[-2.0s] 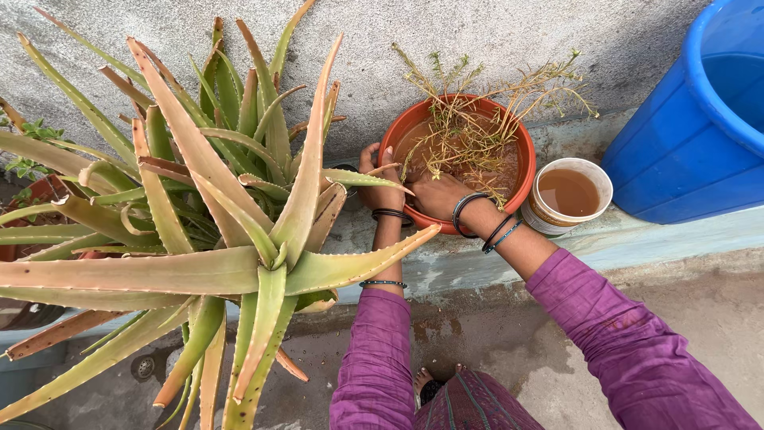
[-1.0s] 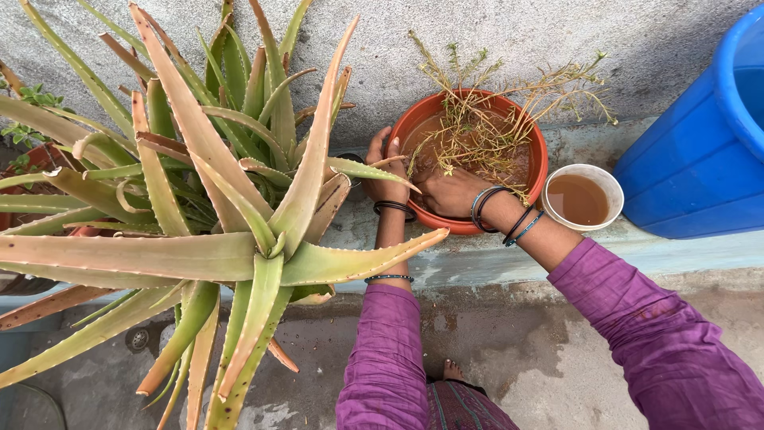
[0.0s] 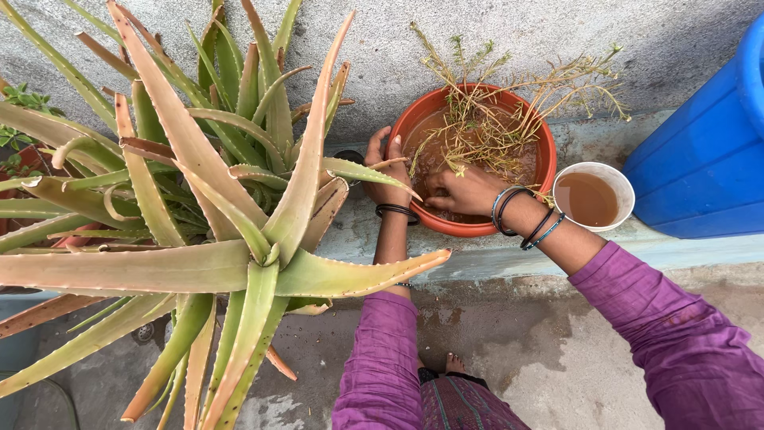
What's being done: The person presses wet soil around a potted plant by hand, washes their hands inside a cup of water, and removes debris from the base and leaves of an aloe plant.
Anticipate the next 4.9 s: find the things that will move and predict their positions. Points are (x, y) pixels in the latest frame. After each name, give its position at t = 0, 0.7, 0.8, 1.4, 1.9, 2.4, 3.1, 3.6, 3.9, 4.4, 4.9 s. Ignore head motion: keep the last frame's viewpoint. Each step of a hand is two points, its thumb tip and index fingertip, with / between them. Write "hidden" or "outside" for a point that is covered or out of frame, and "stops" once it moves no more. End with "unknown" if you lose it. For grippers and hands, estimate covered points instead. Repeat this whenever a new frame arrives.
left hand: (395, 139)/(388, 130) (400, 137)/(394, 128) (399, 137)/(393, 128) (396, 140)/(387, 129) (396, 140)/(390, 131) (401, 139)/(392, 131) (404, 154)/(395, 137) stops
right hand: (432, 204)/(433, 194) (431, 200)/(429, 201) (434, 205)/(429, 200) (443, 213)/(444, 207) (434, 206)/(445, 199) (446, 204)/(428, 199) (432, 206)/(417, 190) (423, 205)/(430, 200) (416, 203)/(430, 203) (415, 206)/(427, 206) (439, 211)/(445, 208)

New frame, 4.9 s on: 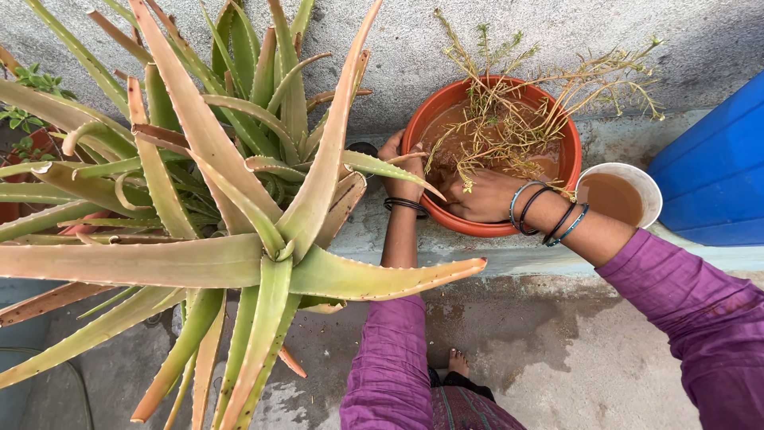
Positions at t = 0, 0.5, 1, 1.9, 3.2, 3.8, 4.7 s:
orange pot with straggly plant: (491, 155) (491, 156) (490, 158) (488, 158) (491, 151) (491, 158) (479, 171)
left hand: (417, 144)/(413, 129) (420, 143)/(411, 128) (418, 144)/(410, 131) (419, 142)/(411, 129) (419, 133)/(411, 121) (421, 154)/(410, 133) (404, 185)/(383, 161)
right hand: (454, 207)/(461, 204) (450, 208)/(464, 209) (453, 196)/(449, 193) (447, 201)/(451, 197) (463, 206)/(482, 202) (463, 218)/(473, 212) (454, 241)/(479, 230)

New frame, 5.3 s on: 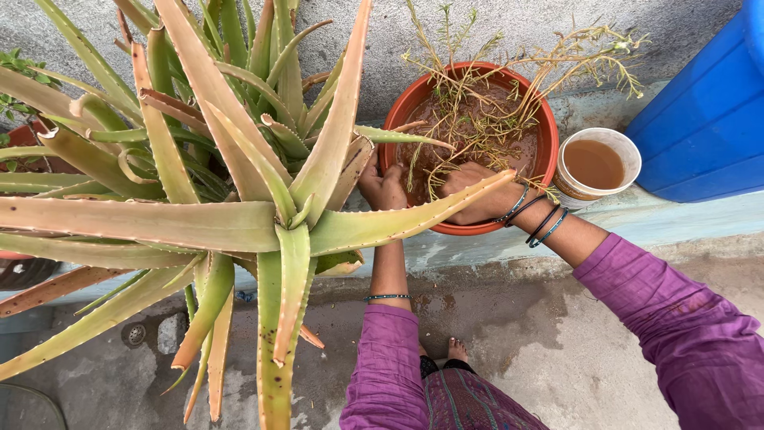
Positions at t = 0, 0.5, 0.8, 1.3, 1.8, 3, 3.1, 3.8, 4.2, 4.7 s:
orange pot with straggly plant: (468, 148) (470, 144) (476, 142) (476, 146) (478, 160) (476, 162) (476, 161) (469, 141) (471, 139) (473, 136)
left hand: (398, 165)/(386, 140) (399, 161)/(383, 133) (403, 157)/(392, 129) (402, 162)/(389, 132) (407, 172)/(388, 142) (400, 181)/(385, 144) (400, 180)/(385, 142) (399, 151)/(393, 139) (406, 140)/(394, 129) (398, 141)/(393, 122)
right hand: (445, 209)/(467, 204) (447, 193)/(460, 188) (454, 189)/(476, 182) (459, 189)/(476, 191) (450, 206)/(449, 198) (477, 226)/(453, 205) (484, 220)/(454, 202) (496, 176)/(493, 171) (484, 193)/(492, 170) (477, 181)/(476, 167)

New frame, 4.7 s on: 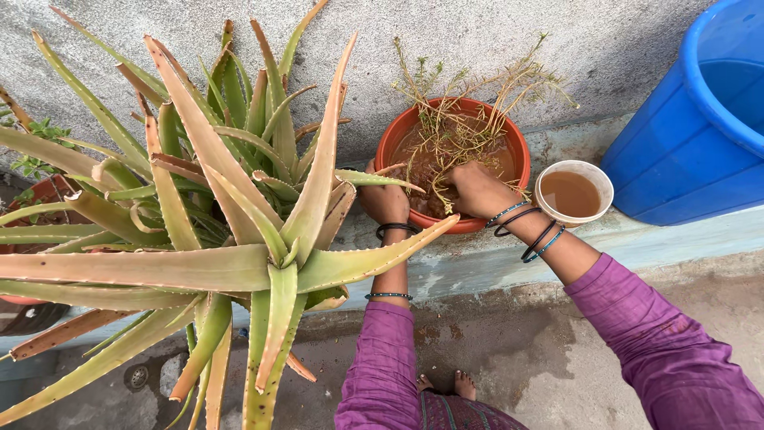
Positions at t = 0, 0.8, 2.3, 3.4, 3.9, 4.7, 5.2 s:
right hand: (461, 205)/(458, 192) (456, 197)/(441, 185) (430, 189)/(409, 169) (416, 201)/(418, 197) (411, 179)/(412, 172) (432, 176)/(425, 158) (426, 183)/(419, 175)

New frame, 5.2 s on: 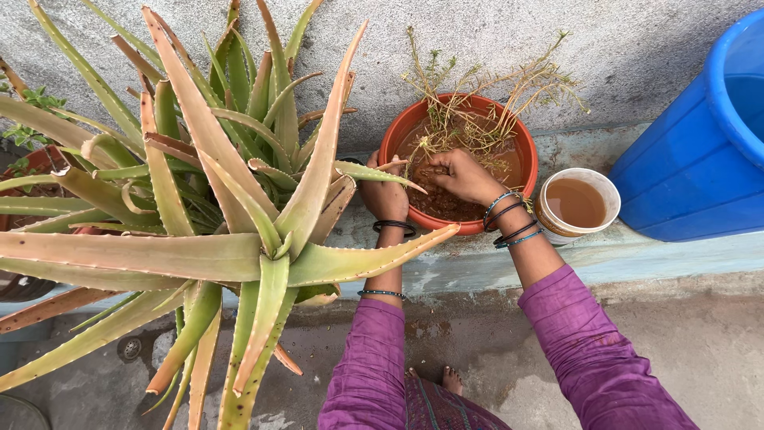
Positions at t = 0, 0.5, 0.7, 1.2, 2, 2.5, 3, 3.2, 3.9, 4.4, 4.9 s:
right hand: (431, 179)/(425, 170) (431, 183)/(422, 167) (429, 182)/(421, 170) (435, 180)/(441, 175) (431, 178)/(424, 173) (436, 184)/(425, 165) (434, 188)/(426, 165) (432, 182)/(423, 165) (435, 178)/(423, 164) (433, 181)/(417, 173) (432, 184)/(419, 169)

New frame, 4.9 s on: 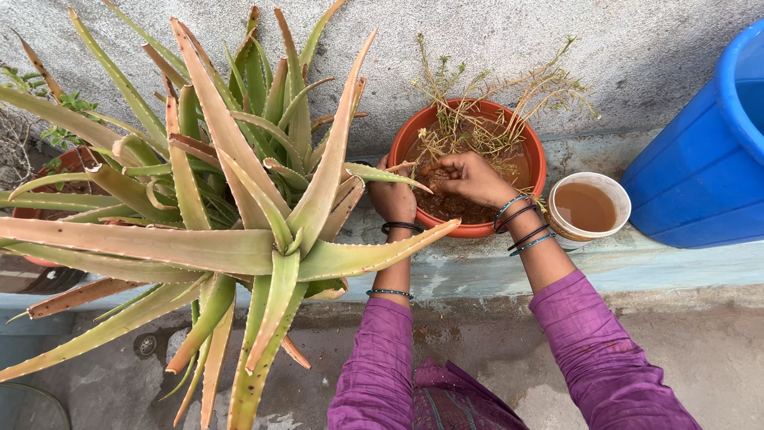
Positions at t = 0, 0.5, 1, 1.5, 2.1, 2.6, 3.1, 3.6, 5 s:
right hand: (441, 187)/(428, 173) (438, 185)/(423, 172) (439, 194)/(429, 179) (442, 185)/(430, 168) (442, 194)/(427, 182) (441, 186)/(429, 171) (446, 191)/(430, 180) (458, 209)/(457, 198) (429, 202)/(420, 194)

